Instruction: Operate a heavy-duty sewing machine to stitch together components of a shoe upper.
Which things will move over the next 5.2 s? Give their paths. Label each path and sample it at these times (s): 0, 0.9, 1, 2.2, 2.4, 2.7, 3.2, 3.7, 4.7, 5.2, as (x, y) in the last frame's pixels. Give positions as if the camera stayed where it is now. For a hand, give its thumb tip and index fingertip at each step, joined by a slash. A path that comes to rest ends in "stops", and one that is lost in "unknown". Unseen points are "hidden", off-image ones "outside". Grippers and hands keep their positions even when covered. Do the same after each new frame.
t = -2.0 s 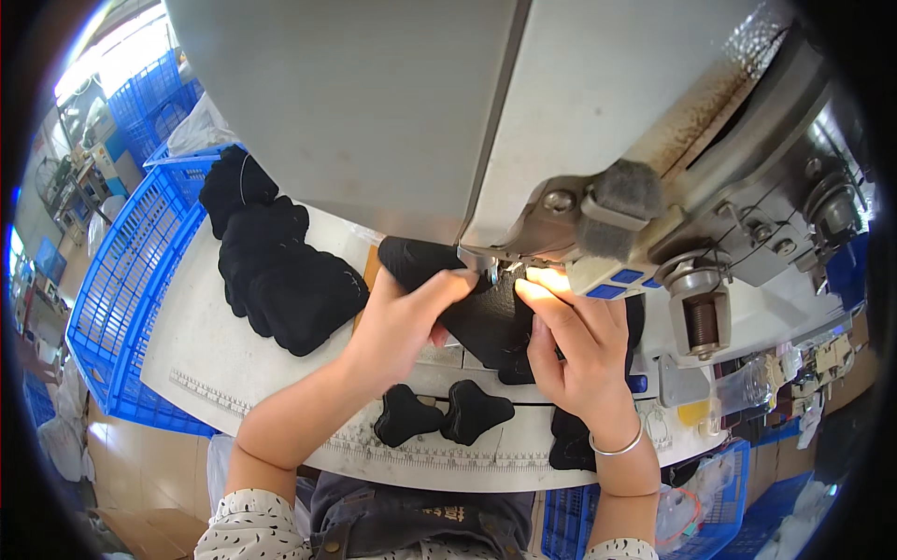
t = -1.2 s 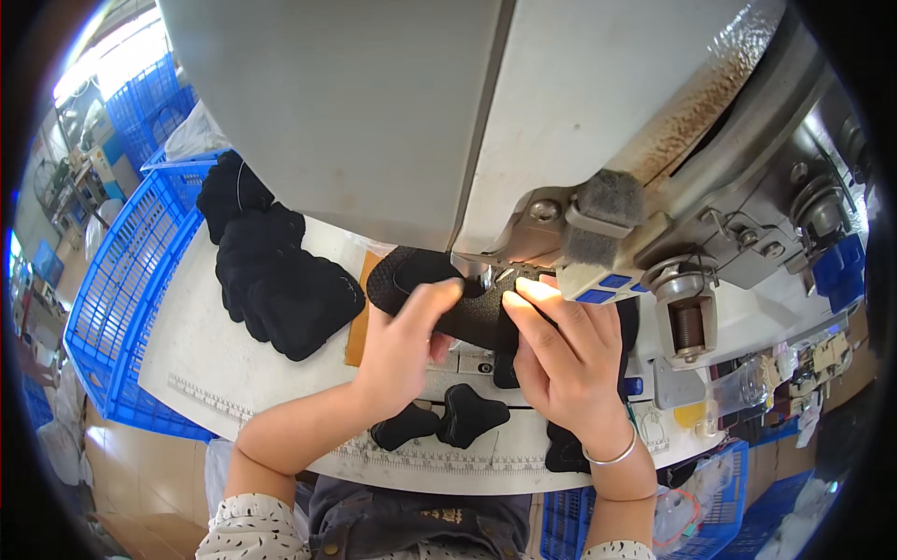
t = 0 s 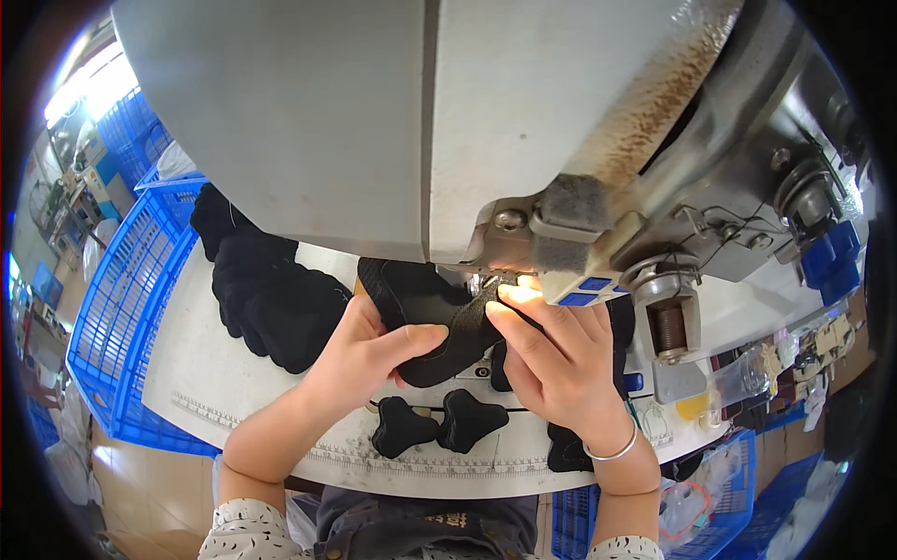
black mesh shoe upper piece with stitched patch: (435, 316) (450, 329) (446, 327) (452, 323) (452, 316) (450, 314) (451, 310) (452, 306) (311, 317) (311, 317)
left hand: (441, 325)/(452, 317) (444, 330)/(444, 339) (445, 330)/(443, 348) (462, 329)/(456, 353) (459, 319)/(450, 350) (456, 311)/(453, 336) (446, 297)/(445, 318) (453, 303)/(449, 336) (343, 371)/(317, 346) (407, 433)/(396, 405)
right hand: (526, 343)/(503, 315) (535, 336)/(510, 309) (535, 344)/(509, 319) (532, 323)/(516, 301) (531, 323)/(513, 298) (526, 322)/(511, 294) (525, 324)/(514, 295) (525, 329)/(517, 298) (573, 361)/(574, 334) (561, 349)/(561, 310)

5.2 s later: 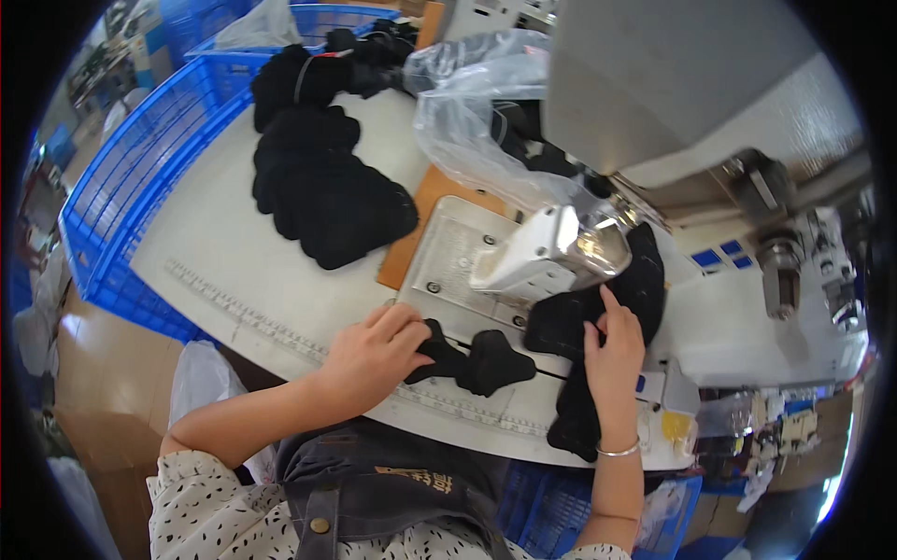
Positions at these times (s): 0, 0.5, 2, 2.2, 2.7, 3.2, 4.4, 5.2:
black mesh shoe upper piece with chalk marks: (565, 322) (561, 345) (522, 356) (515, 358) (485, 344) (519, 299) (542, 272) (549, 264)
small black three-lobed patch: (435, 354) (538, 415) (508, 412) (501, 413) (481, 402) (496, 344) (539, 268) (542, 261)
left hand: (430, 365)/(430, 332) (523, 410)/(507, 388) (522, 402)/(523, 385) (514, 399)/(516, 388) (486, 372)/(494, 361) (520, 297)/(517, 300) (548, 206)/(561, 194) (561, 194)/(566, 179)
right hand: (593, 329)/(608, 292) (582, 388)/(602, 370) (526, 420)/(547, 416) (524, 422)/(544, 417) (519, 432)/(545, 405) (546, 377)/(573, 393) (584, 300)/(575, 308) (586, 290)/(581, 308)

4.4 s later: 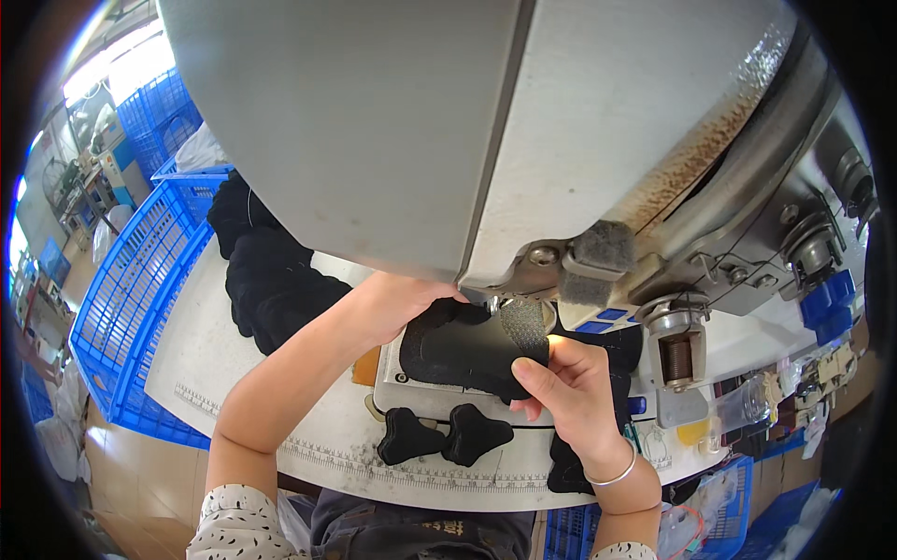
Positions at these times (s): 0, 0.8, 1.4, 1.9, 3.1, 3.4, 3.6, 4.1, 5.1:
black mesh shoe upper piece with chalk marks: (474, 347) (476, 339) (474, 327) (475, 332) (472, 324) (476, 322) (474, 318) (474, 315) (450, 305)
small black three-lobed patch: (469, 344) (468, 339) (474, 332) (468, 330) (472, 319) (476, 322) (477, 325) (471, 312) (447, 295)
left hand: (466, 282)/(478, 263) (471, 268)/(479, 248) (465, 334)/(468, 330) (479, 345)/(474, 355) (477, 322)/(467, 323) (469, 310)/(469, 310) (466, 303)/(463, 310) (462, 292)/(453, 306) (461, 309)/(458, 320)
right hand: (519, 363)/(516, 371) (517, 354)/(520, 370) (520, 352)/(516, 367) (517, 352)/(518, 375) (543, 362)/(522, 335) (538, 362)/(518, 337) (532, 359)/(514, 332) (534, 352)/(518, 319) (534, 360)/(518, 328)

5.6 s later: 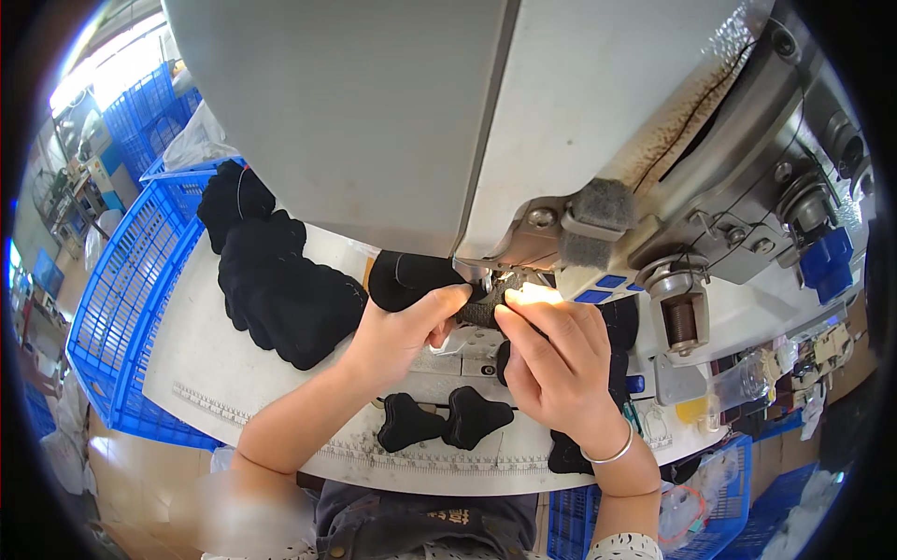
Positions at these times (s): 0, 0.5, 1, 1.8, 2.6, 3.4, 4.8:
black mesh shoe upper piece with chalk marks: (437, 286) (433, 288) (429, 287) (431, 313) (424, 313) (431, 322) (447, 281)
small black three-lobed patch: (435, 276) (431, 279) (429, 277) (445, 310) (442, 311) (457, 322) (466, 294)
left hand: (461, 289)/(456, 310) (461, 287)/(460, 317) (464, 289)/(462, 306) (452, 338)/(456, 304) (443, 322)/(447, 304) (472, 345)/(463, 360) (458, 276)/(453, 308)

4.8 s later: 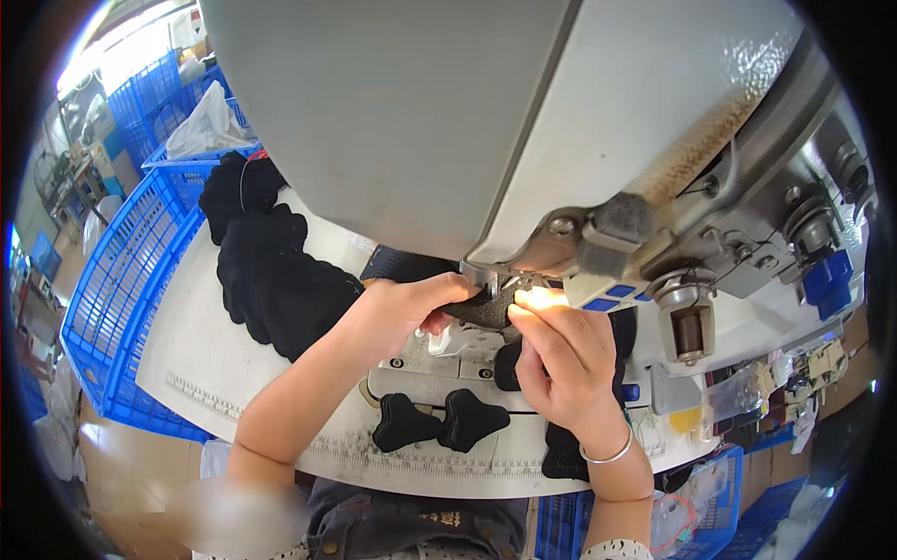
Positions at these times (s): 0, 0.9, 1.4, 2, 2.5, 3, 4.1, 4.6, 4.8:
black mesh shoe upper piece with chalk marks: (451, 283) (426, 293) (411, 301) (431, 339) (436, 339) (437, 333) (459, 343) stops
small black three-lobed patch: (469, 297) (440, 275) (433, 283) (442, 299) (443, 298) (442, 293) (456, 322) stops
left hand: (463, 278)/(456, 310) (468, 295)/(476, 311) (466, 297)/(473, 296) (446, 333)/(446, 306) (448, 330)/(453, 312) (442, 330)/(453, 301) (479, 343)/(483, 337) (487, 344)/(493, 334) (492, 351)/(493, 341)
right hand: (540, 341)/(522, 317) (542, 341)/(526, 315) (533, 343)/(516, 312) (534, 344)/(516, 319) (537, 345)/(522, 314) (539, 341)/(522, 306) (547, 339)/(527, 313) (540, 356)/(506, 337) (549, 345)/(529, 326)

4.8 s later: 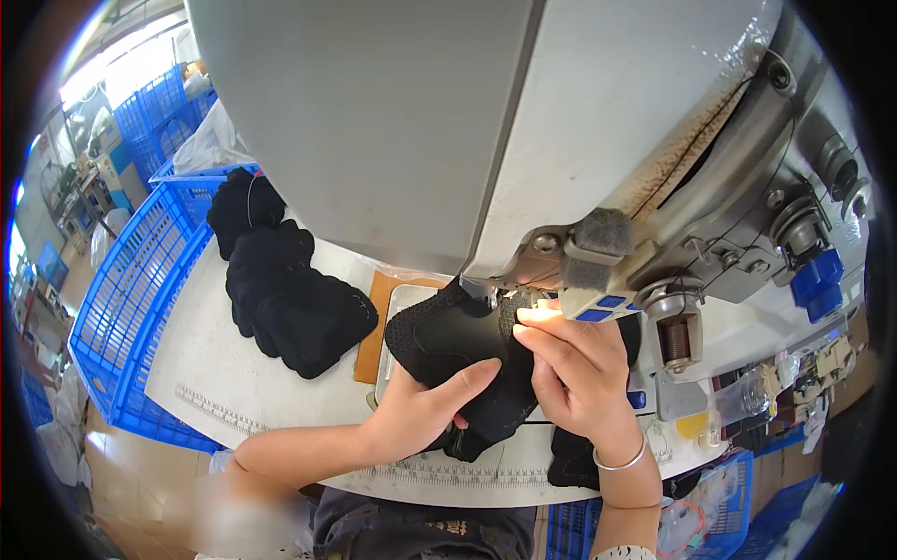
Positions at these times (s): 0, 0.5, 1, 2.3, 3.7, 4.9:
black mesh shoe upper piece with chalk marks: (462, 354) (467, 349) (468, 341) (476, 331) (461, 318) (461, 321)
small black three-lobed patch: (460, 335) (464, 333) (462, 324) (456, 294) (445, 297) (453, 300)
left hand: (494, 362)/(495, 352) (503, 353)/(504, 354) (497, 344)/(492, 340) (471, 297)/(475, 288) (474, 310)/(472, 305) (432, 306)/(446, 312)
right hand: (550, 355)/(529, 337) (555, 349)/(533, 326) (552, 346)/(531, 320) stops

